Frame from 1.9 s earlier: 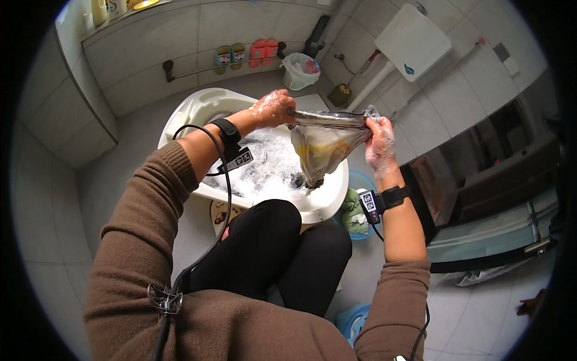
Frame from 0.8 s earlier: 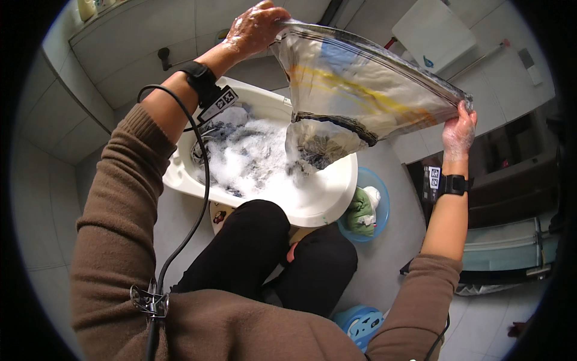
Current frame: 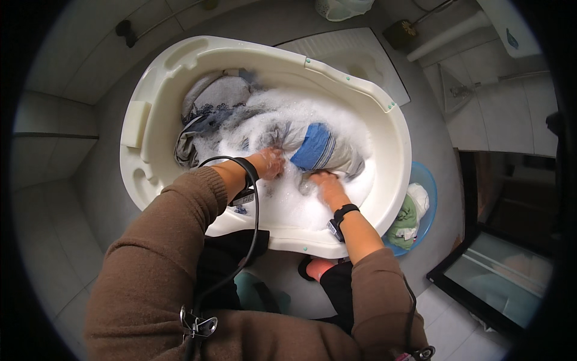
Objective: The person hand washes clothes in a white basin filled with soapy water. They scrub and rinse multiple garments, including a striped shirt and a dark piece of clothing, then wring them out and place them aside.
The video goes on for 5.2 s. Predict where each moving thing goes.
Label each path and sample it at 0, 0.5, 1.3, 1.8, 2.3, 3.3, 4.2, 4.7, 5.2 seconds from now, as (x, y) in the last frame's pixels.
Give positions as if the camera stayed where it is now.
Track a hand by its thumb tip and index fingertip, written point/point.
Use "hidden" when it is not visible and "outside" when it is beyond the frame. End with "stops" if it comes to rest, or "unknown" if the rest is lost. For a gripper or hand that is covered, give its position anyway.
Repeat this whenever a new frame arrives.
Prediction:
grey cloth with yellow, blue and black stripes: (311, 152) (308, 157) (305, 194) (374, 192) (289, 178) (283, 190) (384, 181) (401, 118) (279, 160)
left hand: (277, 178)/(283, 175) (254, 121)/(260, 114) (235, 176)/(239, 166) (262, 7)/(282, 6) (261, 149)/(260, 145) (297, 156)/(295, 150) (297, 165)/(299, 86) (317, 143)/(317, 123) (286, 143)/(286, 125)
right hand: (320, 190)/(311, 181) (348, 180)/(348, 165) (378, 203)/(385, 189) unknown

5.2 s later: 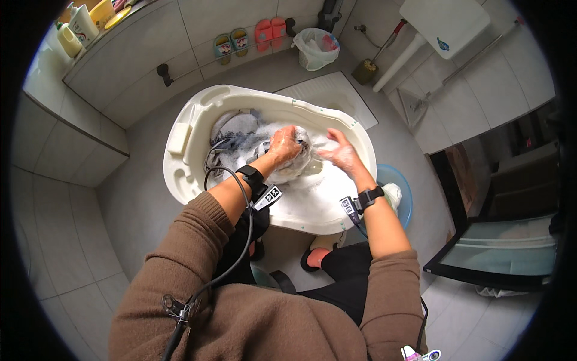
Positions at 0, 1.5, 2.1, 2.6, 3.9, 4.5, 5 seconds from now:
grey cloth with yellow, blue and black stripes: (293, 155) (317, 126) (297, 141) (299, 130) (286, 125) (279, 128) (291, 128)
left hand: (297, 143)/(296, 133) (304, 102)/(317, 100) (286, 114)/(301, 114) (285, 106)/(301, 107) (279, 101)/(290, 103) (267, 104)/(274, 103) (288, 108)/(295, 110)
right hand: (320, 152)/(330, 132) (351, 163)/(367, 146) (308, 162)/(299, 167) (318, 152)/(311, 158) (297, 163)/(297, 167) (287, 170)/(314, 131) (290, 173)/(294, 172)

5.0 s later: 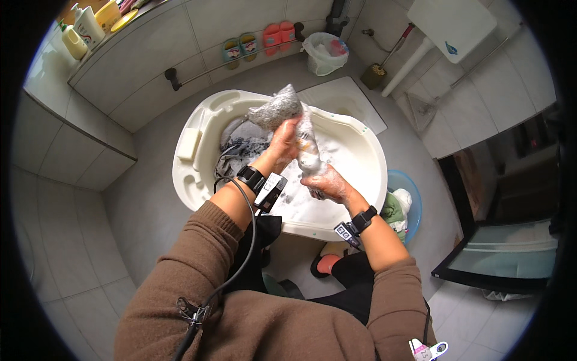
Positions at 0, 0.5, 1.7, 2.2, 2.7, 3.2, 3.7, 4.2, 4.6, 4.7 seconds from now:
grey cloth with yellow, blue and black stripes: (304, 134) (311, 138) (328, 139) (339, 142) (323, 148) (352, 161) (342, 174) (324, 150) (336, 165) (339, 163)
left hand: (300, 113)/(307, 116) (314, 115)/(320, 116) (345, 148)/(342, 136) (342, 153)/(335, 124) (329, 121)/(338, 132) (352, 178)/(359, 171) (324, 180)/(334, 170) (331, 163)/(328, 162) (334, 185)/(344, 182) (323, 192)/(331, 177)
right hand: (302, 180)/(307, 179) (302, 193)/(303, 193) (325, 122)/(330, 115) (334, 126)/(337, 126) (375, 126)/(349, 116) (379, 114)/(384, 109) (348, 161)/(353, 159) (354, 161)/(387, 126) (375, 135)/(381, 124) (383, 142)/(381, 128)

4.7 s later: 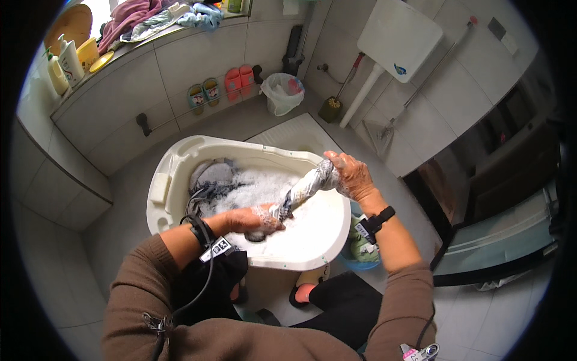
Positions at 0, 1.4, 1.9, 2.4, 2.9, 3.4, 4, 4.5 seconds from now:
grey cloth with yellow, blue and black stripes: (296, 197) (286, 167) (288, 184) (314, 182) (319, 191) (299, 185) (283, 124) (276, 141)
left hand: (283, 224)/(291, 210) (264, 177)/(262, 162) (284, 197)/(283, 182) (308, 189)/(309, 191) (319, 185)/(323, 183) (274, 152)/(278, 154) (208, 93)/(220, 88) (213, 66)/(230, 64)
right hand: (336, 172)/(331, 159) (315, 172)/(291, 184) (304, 171)/(298, 173) (328, 176)/(318, 168) (327, 172)/(327, 172) (335, 175)/(342, 176) (378, 172)/(368, 164) (339, 186)/(336, 200)

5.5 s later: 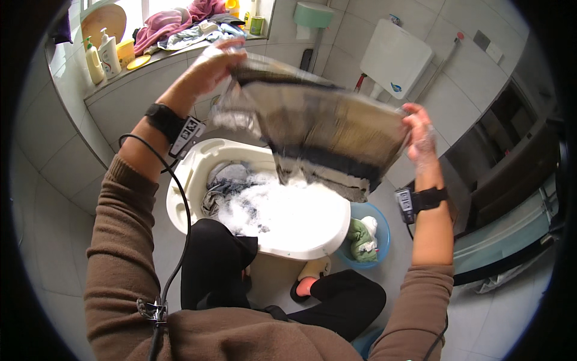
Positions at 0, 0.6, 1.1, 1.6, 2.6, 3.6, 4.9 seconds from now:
grey cloth with yellow, blue and black stripes: (316, 131) (292, 191) (287, 152) (287, 210) (274, 206) (246, 187) (364, 222)
left hand: (245, 53)/(246, 45) (228, 130)/(233, 126) (299, 178)/(302, 176) (309, 173)/(308, 173) (283, 177)/(288, 174) (284, 200)/(287, 190) (251, 321)/(244, 313)
right hand: (405, 119)/(404, 107) (370, 167)/(369, 160) (272, 170)/(271, 155) (318, 149)/(295, 154) (300, 159)/(304, 147) (287, 206)/(300, 181) (300, 322)/(304, 319)

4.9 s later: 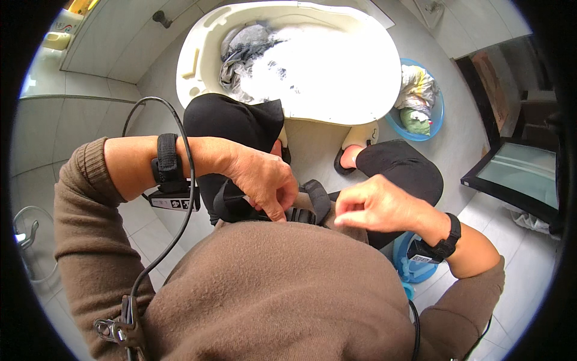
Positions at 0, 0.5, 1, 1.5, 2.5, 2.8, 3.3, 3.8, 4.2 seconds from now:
dark grey and navy garment: (242, 59) (242, 59) (242, 59) (242, 59) (242, 59) (242, 59) (244, 57) (241, 51) (240, 30)
left hand: (281, 225)/(273, 211) (270, 215)/(268, 199) (250, 216)/(254, 211) (258, 209)/(259, 208) (257, 67)/(261, 70) (249, 64)/(249, 68) (241, 72)/(233, 61) (230, 56)/(233, 52) (254, 46)/(263, 38)
right hand: (343, 222)/(350, 216) (312, 221)/(320, 204) (302, 216)/(310, 206) (299, 199)/(304, 199) (354, 83)/(357, 87) (349, 79)/(353, 79) (325, 80)/(336, 73) (316, 82)/(316, 80) (303, 59)/(307, 46)

